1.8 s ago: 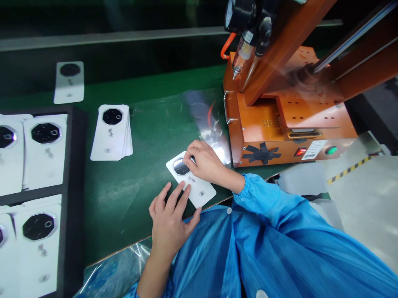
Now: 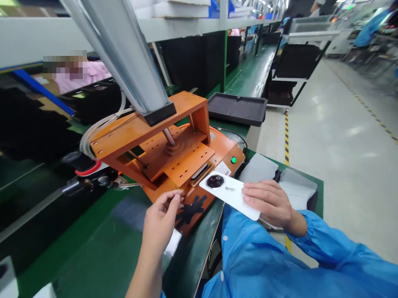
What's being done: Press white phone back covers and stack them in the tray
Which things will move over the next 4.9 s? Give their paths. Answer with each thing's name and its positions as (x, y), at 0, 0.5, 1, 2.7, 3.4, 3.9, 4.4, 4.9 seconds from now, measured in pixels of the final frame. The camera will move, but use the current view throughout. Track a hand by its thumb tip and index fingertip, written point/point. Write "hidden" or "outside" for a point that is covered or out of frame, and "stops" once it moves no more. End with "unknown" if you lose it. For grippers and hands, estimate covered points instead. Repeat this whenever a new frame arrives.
white phone back cover: (230, 194) (224, 173) (190, 166) (192, 172) hidden hidden hidden hidden
white phone back cover: hidden (196, 166) (206, 237) (261, 201) (277, 209) (265, 211) (265, 211) hidden
left hand: (181, 194)/(181, 193) (191, 160)/(185, 162) (193, 256)/(200, 264) (237, 248)/(233, 228) (184, 268)/(182, 250) (159, 224)/(157, 218) (150, 287)/(146, 273) (156, 279)/(157, 270)
right hand: (254, 206)/(241, 206) (245, 186)/(235, 182) (196, 168)/(188, 168) (259, 209)/(255, 203) (269, 206)/(265, 202) (190, 284)/(185, 284) (182, 279)/(179, 278) (157, 275)/(157, 270)

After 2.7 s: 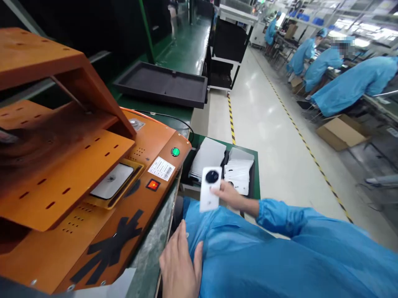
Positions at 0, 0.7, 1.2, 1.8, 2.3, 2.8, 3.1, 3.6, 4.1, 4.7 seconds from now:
white phone back cover: (210, 189) (228, 186) (215, 197) (215, 197) hidden hidden hidden hidden hidden hidden
left hand: (194, 245)/(187, 227) outside (54, 289)/(50, 280) outside outside outside outside outside outside outside
right hand: (212, 193)/(208, 188) (222, 185)/(219, 182) outside outside outside outside outside outside outside outside

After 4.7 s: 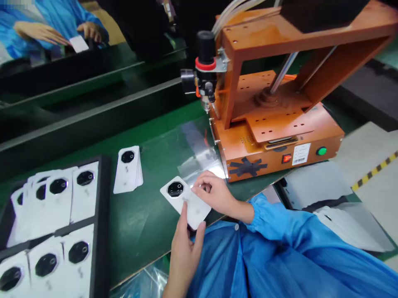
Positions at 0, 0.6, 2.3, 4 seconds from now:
white phone back cover: (185, 202) (182, 199) (190, 201) (365, 209)
small clear film strip: (190, 188) (177, 189) hidden hidden
left hand: (200, 223)/(184, 203) (205, 218)/(202, 205) (185, 223)/(181, 208) unknown
right hand: (194, 189)/(194, 191) (177, 181)/(178, 185) (214, 228)/(205, 213) outside

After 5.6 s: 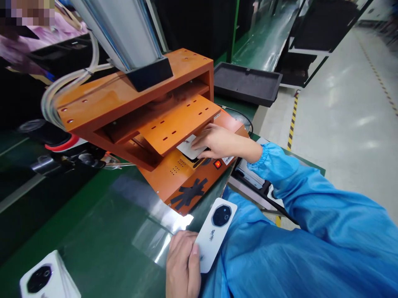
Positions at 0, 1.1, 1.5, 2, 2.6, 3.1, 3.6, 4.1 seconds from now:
white phone back cover: (215, 234) (274, 204) (285, 198) (284, 198) (286, 202) (286, 205) hidden hidden
stack of white phone back covers: (295, 182) (295, 182) (295, 182) (301, 182) (300, 181) (302, 180) (305, 177) (307, 174)
right hand: (196, 158)/(194, 151) (246, 216)/(238, 194) (287, 200)/(285, 199) (287, 203)/(289, 191) (287, 202)/(292, 186) (289, 206)/(291, 190) (284, 210)/(284, 202) (288, 193)/(287, 190)

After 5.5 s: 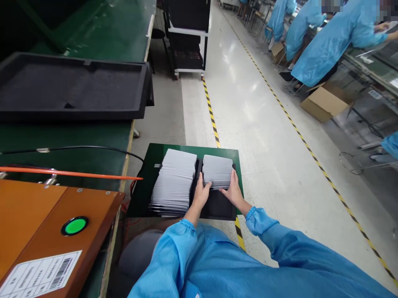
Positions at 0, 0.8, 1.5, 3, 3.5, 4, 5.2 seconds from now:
left hand: (210, 180)/(205, 173) (211, 204)/(197, 188) outside outside unknown
right hand: (220, 187)/(233, 169) (223, 185)/(233, 170) outside unknown

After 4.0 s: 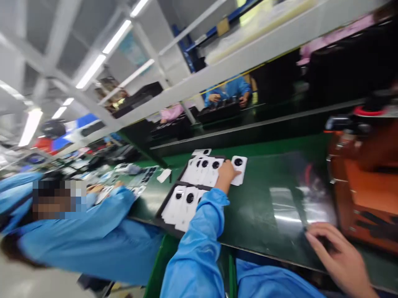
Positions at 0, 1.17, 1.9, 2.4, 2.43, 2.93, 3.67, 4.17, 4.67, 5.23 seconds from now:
white phone back cover: hidden outside outside outside outside outside (381, 284) outside (373, 291) (371, 272)
white phone back cover: (237, 170) (273, 228) (272, 226) (271, 223) (271, 223) outside outside outside outside outside
left hand: (240, 170)/(234, 166) (279, 258)/(273, 233) (280, 257)/(272, 232) (280, 259)/(274, 231) (279, 259)/(274, 232) (368, 206)/(358, 197) outside/(397, 275) (380, 285)/outside (378, 276)/(385, 285) (376, 270)/(382, 276)

